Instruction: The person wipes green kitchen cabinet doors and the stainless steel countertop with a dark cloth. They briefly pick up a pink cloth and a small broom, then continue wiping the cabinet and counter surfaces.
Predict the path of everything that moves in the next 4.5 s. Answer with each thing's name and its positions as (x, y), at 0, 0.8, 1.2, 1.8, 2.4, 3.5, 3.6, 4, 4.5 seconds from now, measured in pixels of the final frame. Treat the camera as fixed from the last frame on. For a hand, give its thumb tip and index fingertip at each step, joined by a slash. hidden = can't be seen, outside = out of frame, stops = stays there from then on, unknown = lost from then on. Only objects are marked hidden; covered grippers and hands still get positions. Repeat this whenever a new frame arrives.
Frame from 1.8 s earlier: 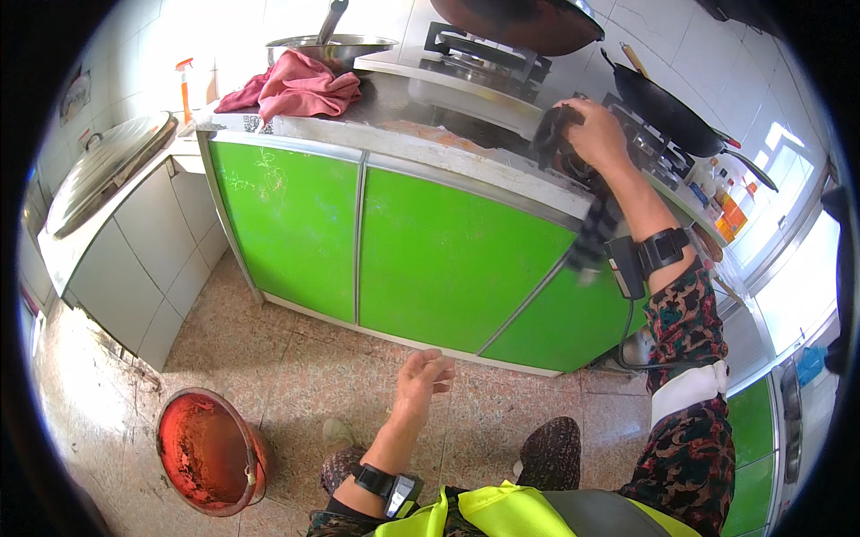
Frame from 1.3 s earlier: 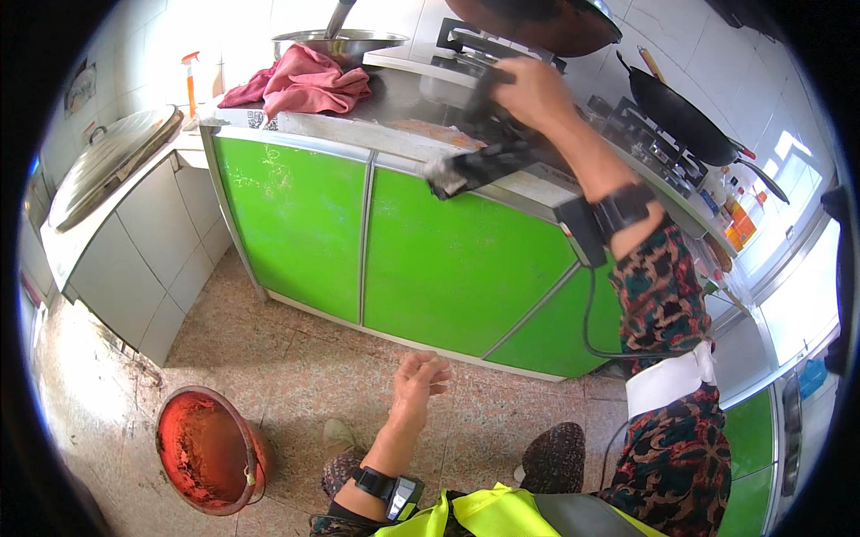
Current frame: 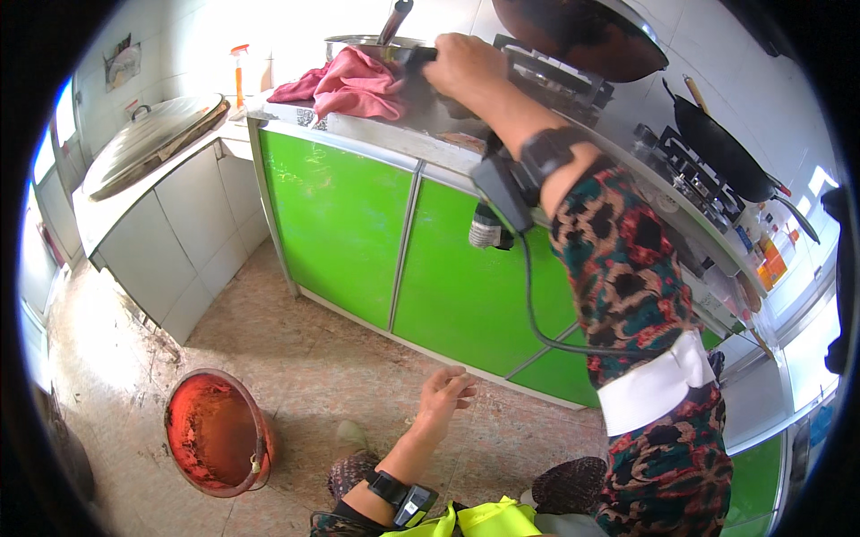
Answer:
dark striped cloth: (422, 86) (513, 199) (515, 202) (561, 206) (695, 287) (730, 294) stops
left hand: (463, 373)/(464, 373) (451, 369)/(451, 367) (458, 369)/(458, 368) (455, 370)/(453, 366) (479, 383)/(476, 379) (509, 397)/(503, 394) stops
right hand: (434, 66)/(444, 57) (490, 89)/(489, 83) (487, 95)/(484, 88) (543, 119)/(545, 105) (706, 235)/(714, 221) (735, 264)/(736, 248) (735, 266)/(737, 250) (734, 266)/(738, 252) (736, 270)/(743, 257)

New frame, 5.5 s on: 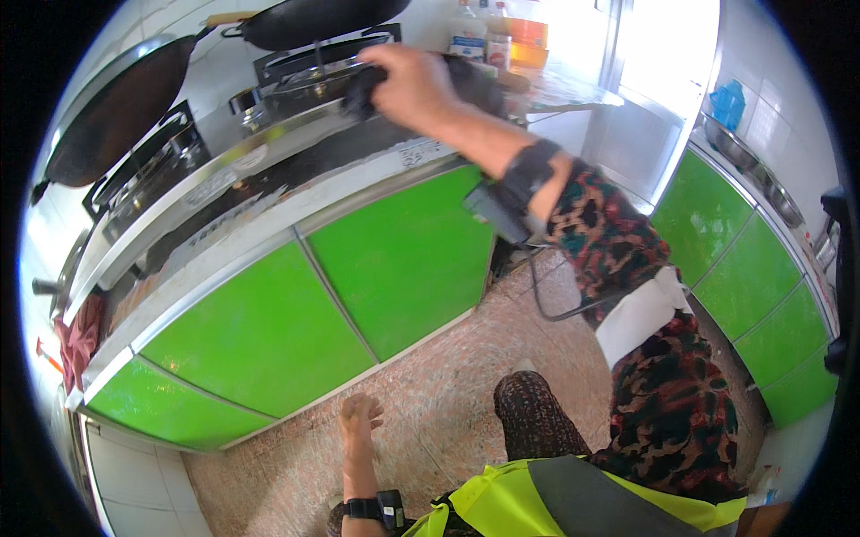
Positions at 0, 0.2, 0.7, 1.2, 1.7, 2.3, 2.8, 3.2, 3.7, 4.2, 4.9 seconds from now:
dark striped cloth: (443, 83) (381, 127) (466, 100) (463, 139) (364, 384) (288, 372) (221, 280) (323, 221) (249, 287) (395, 215) (504, 173)
left hand: (366, 399)/(365, 395) (372, 392)/(372, 391) (374, 392)/(375, 390) (370, 382)/(373, 376) (347, 389)/(363, 369) (305, 405)/(321, 388) (337, 393)/(346, 388) (331, 406)/(340, 400) (328, 405)/(336, 400) (353, 393)/(359, 389) (375, 386)/(379, 384)
right hand: (374, 87)/(363, 64) (346, 120)/(327, 95) (466, 64)/(469, 54) (471, 72)/(463, 75) (373, 393)/(360, 358) (291, 370)/(268, 353) (221, 263)/(211, 264) (334, 191)/(310, 190) (258, 267)/(244, 271) (406, 194)/(393, 184) (511, 165)/(519, 150)

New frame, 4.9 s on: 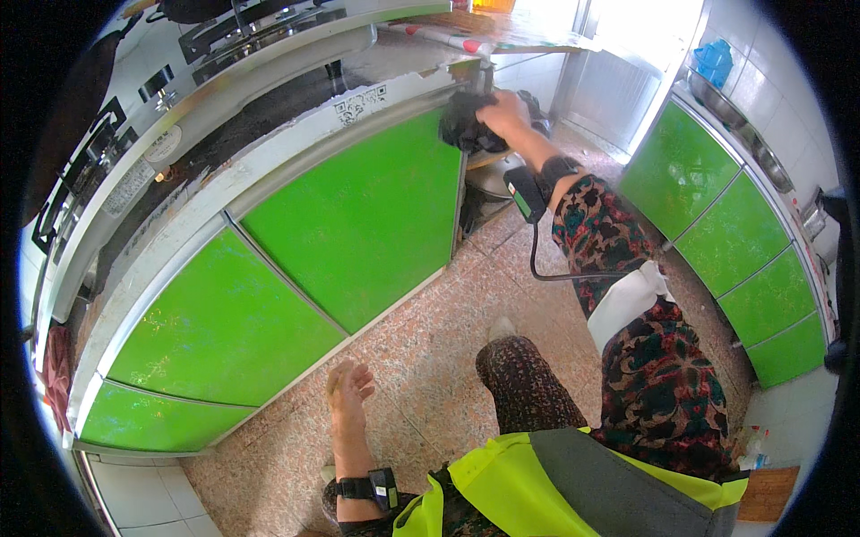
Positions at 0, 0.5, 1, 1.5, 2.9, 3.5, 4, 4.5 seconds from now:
dark striped cloth: (469, 121) (451, 83) (484, 144) (448, 92) (458, 93) (477, 112) (456, 99) (450, 91)
left hand: (345, 367)/(350, 362) (339, 374)/(345, 371) (295, 353)/(282, 336) (288, 169)/(262, 125) (310, 166)/(265, 125) (315, 167)/(267, 126) (315, 169)/(266, 126) (312, 174)/(268, 125)
right hand: (477, 111)/(485, 95) (466, 73)/(472, 57) (495, 128)/(493, 123) (463, 80)/(481, 60) (460, 81)/(479, 62) (483, 94)/(492, 81) (466, 70)/(463, 69) (466, 67)/(472, 58)

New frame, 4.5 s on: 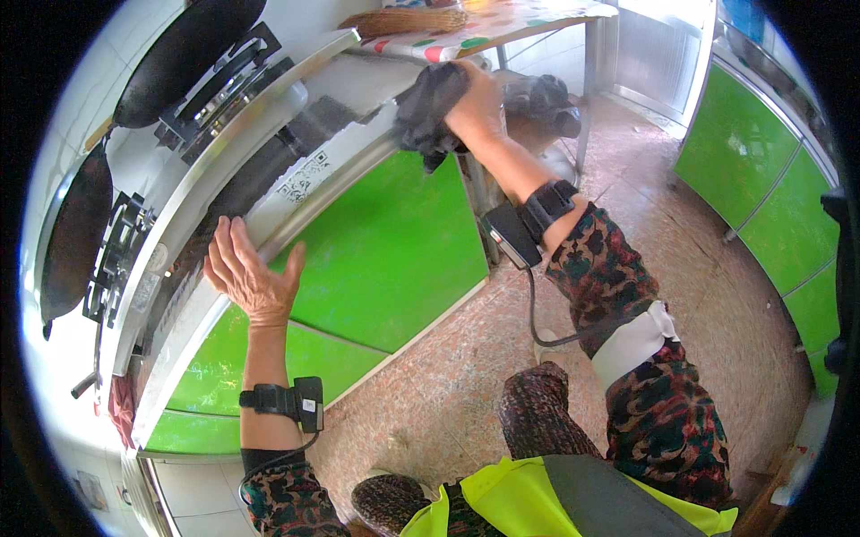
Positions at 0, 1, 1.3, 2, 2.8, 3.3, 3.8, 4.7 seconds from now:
dark striped cloth: (429, 113) (407, 121) (423, 136) (348, 241) (326, 272) (458, 166) (318, 297) (464, 192)
left hand: (298, 241)/(236, 216) (303, 238)/(238, 213) (302, 238)/(238, 212) (308, 285)/(238, 262) (441, 395)/(421, 365) (434, 407)/(417, 384) (429, 407)/(411, 385) (425, 405)/(410, 383)
right hand: (439, 80)/(445, 66) (418, 90)/(423, 75) (424, 112)/(429, 95) (345, 228)/(324, 209) (312, 254)/(285, 248) (466, 141)/(472, 114) (316, 299)/(304, 275) (461, 205)/(461, 172)

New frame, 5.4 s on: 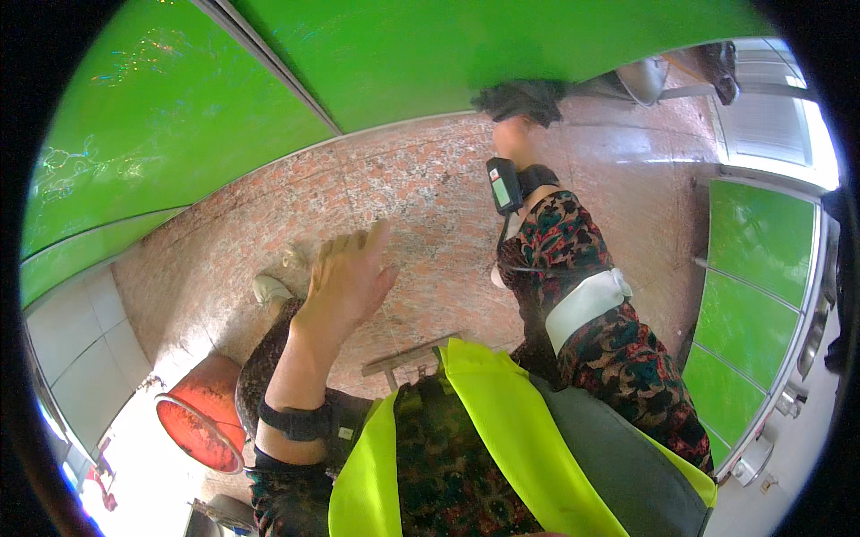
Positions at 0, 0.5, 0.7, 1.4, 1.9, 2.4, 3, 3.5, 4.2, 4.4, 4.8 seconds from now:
dark striped cloth: (520, 101) (420, 124) (365, 132) (501, 6) (562, 82) (477, 92) outside (334, 59) (423, 98) (487, 101) (531, 127)
left hand: (387, 271)/(382, 226) (383, 284)/(377, 236) (380, 283)/(374, 238) (390, 262)/(380, 220) (371, 277)/(361, 234) (386, 288)/(376, 239) (363, 269)/(348, 218) (347, 269)/(323, 231) (343, 272)/(323, 230) (320, 294)/(303, 250) (317, 301)/(303, 255)
right hand: (495, 122)/(509, 110) (398, 147)/(410, 149) (338, 161)/(341, 156) outside (522, 95)/(528, 80) (462, 108)/(470, 101) outside (305, 54)/(297, 61) (417, 138)/(416, 130) (477, 135)/(476, 129) (522, 136)/(530, 132)

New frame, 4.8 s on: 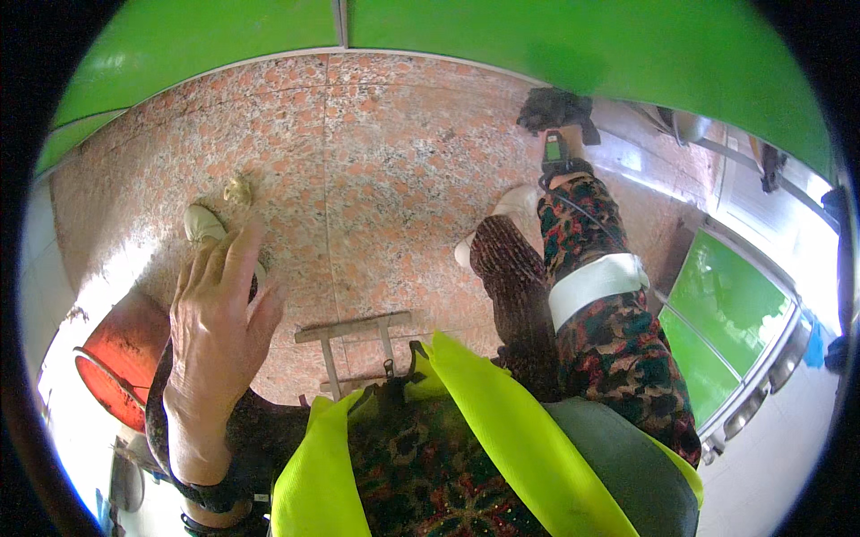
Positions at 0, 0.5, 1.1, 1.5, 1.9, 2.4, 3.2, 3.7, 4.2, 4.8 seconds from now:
dark striped cloth: (556, 111) (500, 81) (354, 66) (526, 92) (525, 86) (391, 56) (223, 86) (394, 66) (557, 101) (440, 61)
left hand: (263, 288)/(252, 217) (273, 315)/(257, 242) (265, 327)/(242, 256) (296, 308)/(281, 236) (285, 329)/(263, 255) (227, 370)/(206, 310) (215, 357)/(192, 300) (284, 349)/(268, 281) (366, 315)/(366, 243) (297, 352)/(281, 295)
right hand: (545, 117)/(552, 115) (473, 80)/(488, 68) (358, 76)/(363, 55) (534, 104)/(541, 92) (522, 91)/(528, 82) (381, 68)/(384, 57) (237, 96)/(244, 85) (407, 74)/(412, 64) (555, 114)/(566, 117) (425, 52)/(439, 45)

